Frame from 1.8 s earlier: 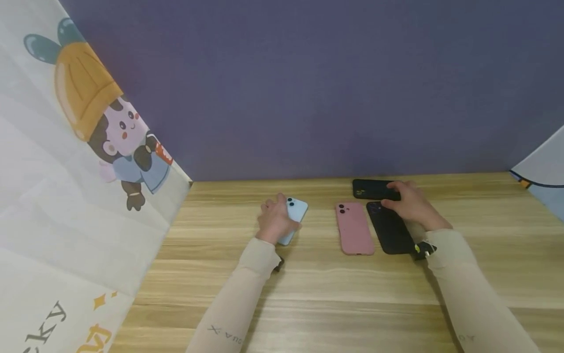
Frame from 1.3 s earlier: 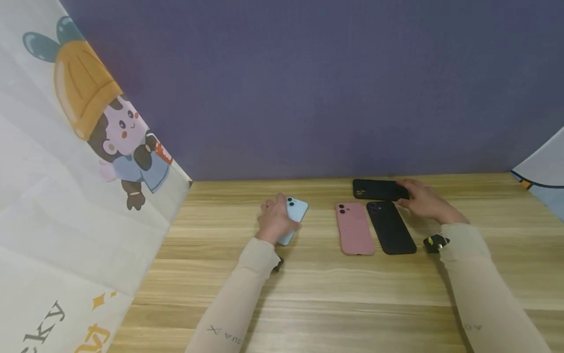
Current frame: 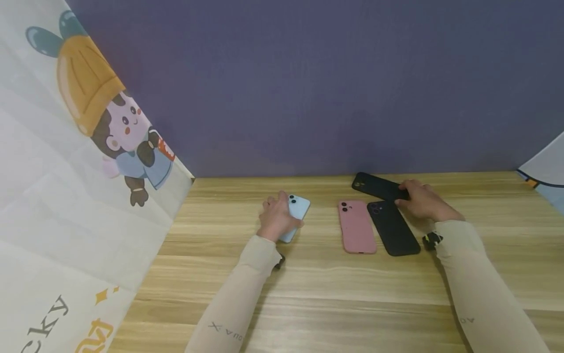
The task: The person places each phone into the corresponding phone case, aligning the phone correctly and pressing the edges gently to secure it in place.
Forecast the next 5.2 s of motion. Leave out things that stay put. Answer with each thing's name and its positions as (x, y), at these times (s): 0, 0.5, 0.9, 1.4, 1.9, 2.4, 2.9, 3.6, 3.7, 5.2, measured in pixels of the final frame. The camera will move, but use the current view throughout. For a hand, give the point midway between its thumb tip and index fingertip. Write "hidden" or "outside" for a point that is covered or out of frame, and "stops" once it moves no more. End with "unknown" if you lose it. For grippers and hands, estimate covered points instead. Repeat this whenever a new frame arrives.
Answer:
black phone case: (382, 187) (384, 187) (389, 189) (398, 192) (396, 192) (398, 191) (400, 189) (401, 187) stops
right hand: (403, 194) (405, 196) (409, 197) (415, 200) (416, 196) (419, 199) (421, 195) (423, 193) (423, 193) (422, 185)

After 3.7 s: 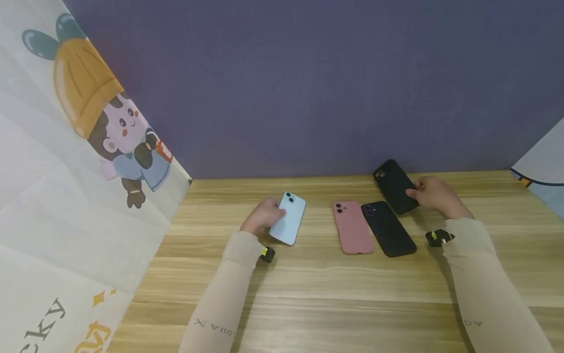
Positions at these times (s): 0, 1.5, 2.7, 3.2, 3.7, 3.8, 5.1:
light blue phone: (288, 219) (290, 212) (291, 207) (293, 206) (294, 205) (294, 205) (303, 189)
black phone case: (397, 186) (398, 184) (393, 180) (391, 179) (387, 179) (386, 178) (375, 154)
left hand: (287, 213) (288, 205) (289, 201) (289, 200) (290, 200) (291, 199) (299, 185)
right hand: (418, 192) (418, 185) (413, 181) (410, 179) (407, 179) (406, 178) (392, 152)

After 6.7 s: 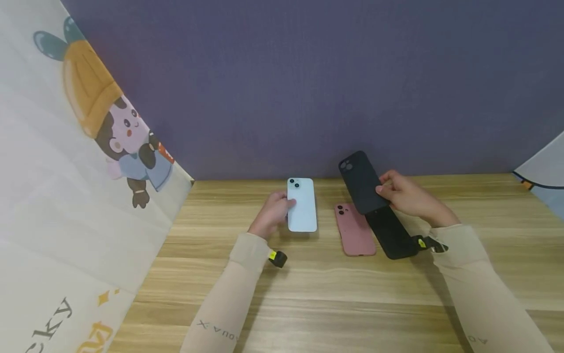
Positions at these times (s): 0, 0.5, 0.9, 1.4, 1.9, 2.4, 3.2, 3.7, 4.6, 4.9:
light blue phone: (301, 205) (304, 201) (305, 201) (306, 201) (306, 205) (309, 205) (312, 206) (313, 206) stops
black phone case: (364, 182) (361, 179) (356, 181) (353, 183) (347, 190) (342, 193) (337, 195) (335, 197) (331, 200) (330, 200)
left hand: (297, 199) (300, 196) (301, 196) (301, 196) (302, 200) (305, 200) (309, 199) (311, 200) stops
right hand: (380, 185) (378, 180) (373, 183) (370, 186) (364, 193) (359, 196) (354, 199) (352, 200) (348, 204) (348, 204)

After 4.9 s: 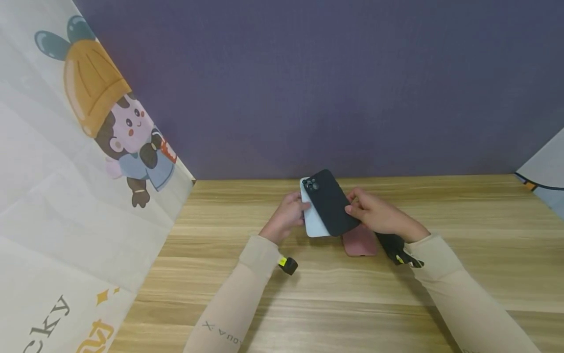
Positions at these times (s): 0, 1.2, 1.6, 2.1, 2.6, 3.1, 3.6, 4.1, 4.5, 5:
light blue phone: (315, 213) (312, 210) (312, 208) (313, 205) (311, 202) hidden hidden hidden hidden hidden
black phone case: (331, 202) (330, 202) (330, 202) (329, 202) (328, 202) (328, 203) (336, 212) (339, 215) stops
left hand: (315, 201) (318, 198) (318, 196) (320, 195) (321, 192) (325, 197) (335, 206) (339, 209) stops
right hand: (349, 207) (345, 205) (345, 205) (343, 205) (342, 205) (342, 206) (351, 194) (355, 188) stops

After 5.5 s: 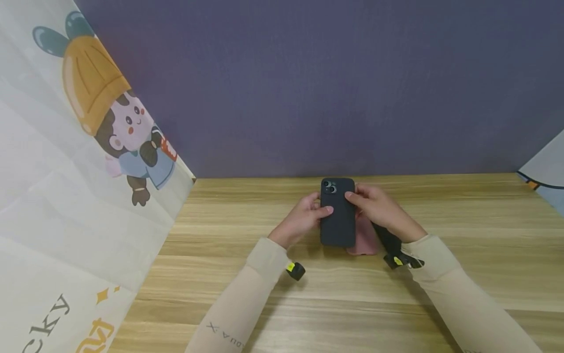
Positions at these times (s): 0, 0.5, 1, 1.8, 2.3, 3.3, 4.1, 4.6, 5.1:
black phone case: (337, 212) (339, 209) (345, 199) stops
left hand: (337, 204) (338, 203) (343, 216) (340, 221) stops
right hand: (349, 197) (349, 197) (361, 189) stops

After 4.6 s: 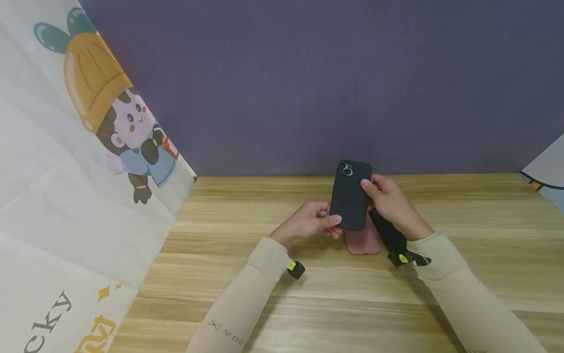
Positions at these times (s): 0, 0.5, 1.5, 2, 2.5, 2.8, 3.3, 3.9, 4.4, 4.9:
black phone case: (351, 195) (350, 196) (350, 197) (349, 199) (345, 205) (342, 209) (340, 212) (340, 214) stops
left hand: (345, 222) (345, 222) (344, 219) (339, 207) (335, 198) (331, 195) (331, 194) (330, 197) stops
right hand: (365, 185) (364, 185) (358, 185) (357, 186) (351, 192) (347, 197) (346, 198) (345, 202) stops

